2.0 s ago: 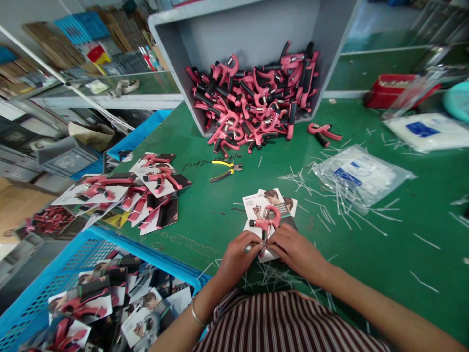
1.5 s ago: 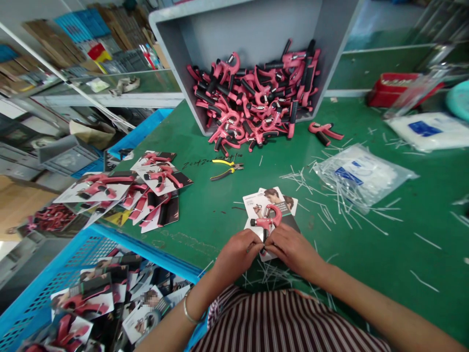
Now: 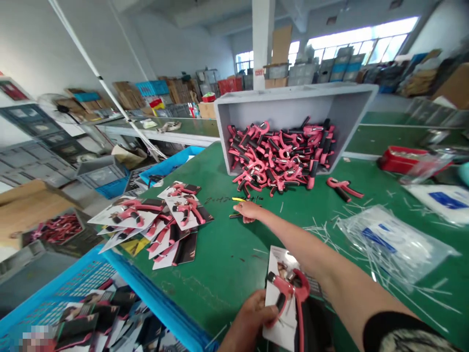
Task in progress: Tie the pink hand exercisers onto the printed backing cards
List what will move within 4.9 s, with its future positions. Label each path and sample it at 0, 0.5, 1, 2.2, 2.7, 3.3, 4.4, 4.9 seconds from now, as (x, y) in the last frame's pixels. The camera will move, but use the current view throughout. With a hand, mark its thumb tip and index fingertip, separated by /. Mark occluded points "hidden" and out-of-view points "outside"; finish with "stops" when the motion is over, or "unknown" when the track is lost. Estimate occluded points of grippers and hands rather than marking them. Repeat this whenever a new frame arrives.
yellow and black cutting pliers: (239, 206) (273, 235) (278, 226) (326, 339) outside outside outside outside
printed backing card: (292, 301) (295, 300) (269, 292) (283, 310) (290, 286) (292, 284) (191, 207) (206, 201)
pink hand exerciser: (291, 293) (291, 293) (267, 283) (286, 306) (286, 284) (289, 281) (189, 208) (211, 200)
printed backing card: (319, 273) (319, 273) (319, 273) (319, 273) (319, 273) (319, 273) (319, 273) (320, 300)
left hand: (278, 309)/(278, 295) (281, 305)/(280, 296) (255, 297)/(254, 285) (281, 315)/(274, 298) (275, 303)/(275, 283) (279, 306)/(276, 281) (204, 224)/(185, 216) (292, 295)/(285, 283)
right hand: (234, 210)/(235, 213) (269, 238)/(265, 212) (283, 231)/(283, 226) (327, 345)/(316, 331) outside outside outside/(378, 319) (378, 256)/(379, 261)

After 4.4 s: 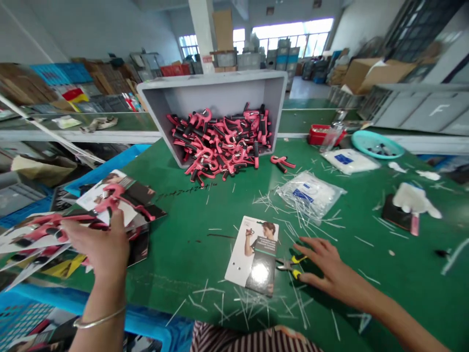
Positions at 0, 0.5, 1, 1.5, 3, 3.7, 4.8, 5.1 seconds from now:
printed backing card: (121, 200) (136, 195) stops
pink hand exerciser: (117, 201) (142, 192) stops
printed backing card: (253, 255) (257, 247) (255, 239) (253, 248) (236, 235) (223, 246) (210, 264) (210, 264)
white zip tie: hidden hidden (258, 236) (263, 237) (246, 232) (226, 233) hidden hidden
left hand: (137, 213)/(112, 211) (240, 254)/(235, 247) (253, 248)/(257, 249) (240, 240)/(239, 236) (225, 231)/(234, 233) (222, 255)/(225, 247) (213, 279)/(220, 276) (212, 274)/(216, 275)
right hand: (301, 269)/(295, 247) (299, 206)/(301, 210) (271, 232)/(267, 236) (264, 238)/(263, 242) (243, 234)/(243, 235) (229, 236)/(225, 238) (223, 251)/(219, 253) (224, 253)/(217, 259)

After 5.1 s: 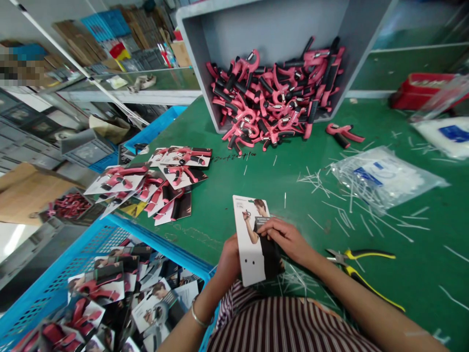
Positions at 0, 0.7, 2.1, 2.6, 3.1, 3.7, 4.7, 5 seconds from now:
printed backing card: (257, 240) (247, 240) (303, 272) (294, 284) (305, 300) (308, 301) (312, 299) (303, 274)
white zip tie: hidden hidden (306, 211) (306, 249) (299, 247) (302, 256) (304, 272) hidden
left hand: (252, 246)/(256, 247) (240, 238)/(243, 225) (279, 239)/(277, 235) (276, 247)/(276, 244) (283, 262)/(284, 262) (262, 298)/(277, 294) (279, 277)/(277, 255) (285, 255)/(281, 258)
right hand: (268, 230)/(260, 234) (254, 246)/(253, 239) (306, 215)/(304, 222) (301, 250)/(294, 248) (294, 261)/(291, 263) (299, 261)/(293, 263) (294, 281)/(294, 279) (291, 270)/(291, 269)

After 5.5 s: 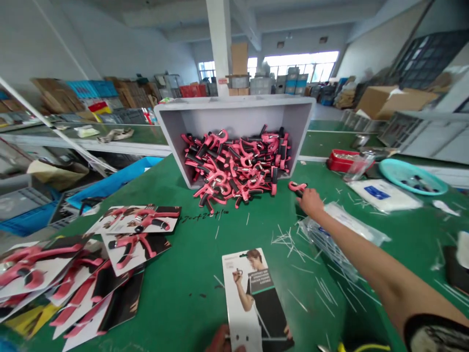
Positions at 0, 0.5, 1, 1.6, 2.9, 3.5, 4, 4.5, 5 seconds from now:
printed backing card: (274, 343) (262, 300) (262, 300) (261, 302) (264, 326) (264, 325) (262, 321) (262, 321) (259, 311)
pink hand exerciser: (300, 191) (292, 239) (261, 314) (260, 298) (266, 329) (265, 326) (261, 322) (261, 322) (261, 312)
right hand: (296, 192)/(298, 188) (310, 250)/(303, 259) (289, 307)/(290, 309) (270, 307)/(265, 294) (266, 336)/outside (265, 325)/(268, 336) (264, 326)/(266, 341) (263, 322)/(263, 335) (266, 318)/(265, 316)

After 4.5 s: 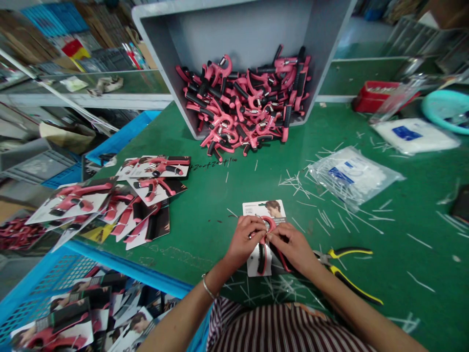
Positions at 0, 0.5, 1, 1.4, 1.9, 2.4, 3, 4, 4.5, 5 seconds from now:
yellow and black cutting pliers: (341, 264) (341, 264) (341, 264) (341, 264) (341, 264) (341, 264) (341, 264) (337, 264) (292, 288) (285, 287)
printed backing card: (267, 238) (265, 231) (260, 234) (263, 235) (266, 237) (267, 237) (266, 237) (266, 251) (251, 219) (253, 222)
pink hand exerciser: (267, 234) (267, 227) (259, 231) (261, 232) (267, 233) (268, 234) (267, 232) (261, 242) (251, 213) (251, 215)
left hand: (266, 232)/(268, 233) (266, 236)/(269, 241) (254, 260)/(248, 250) (242, 258)/(250, 257) (259, 259)/(258, 252) (259, 259)/(260, 249) (259, 253)/(262, 253) (256, 242)/(257, 239) (243, 230)/(238, 226) (240, 232)/(238, 229)
right hand: (268, 234)/(268, 243) (270, 233)/(270, 232) (267, 256)/(265, 257) (264, 256)/(261, 258) (269, 257)/(271, 260) (274, 258)/(276, 259) (264, 257)/(265, 256) (355, 278)/(341, 254) (300, 290)/(276, 295) (298, 300)/(269, 302)

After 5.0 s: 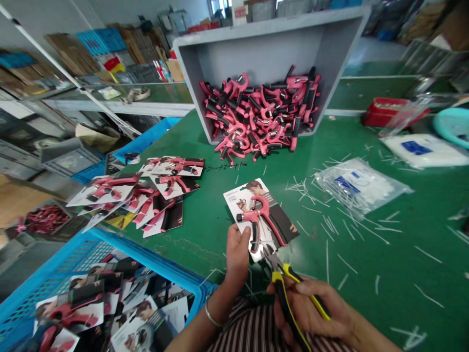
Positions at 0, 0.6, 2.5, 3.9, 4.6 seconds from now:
yellow and black cutting pliers: (287, 281) (276, 315) (305, 220) stops
printed backing card: (260, 218) (260, 219) (151, 182) (151, 182) hidden
pink hand exerciser: (258, 215) (258, 215) (150, 177) (150, 177) hidden
right hand: (299, 288)/(272, 291) (280, 319)/(276, 314) (341, 292)/(355, 266) (368, 258)/(364, 235) (312, 267)/(314, 249)

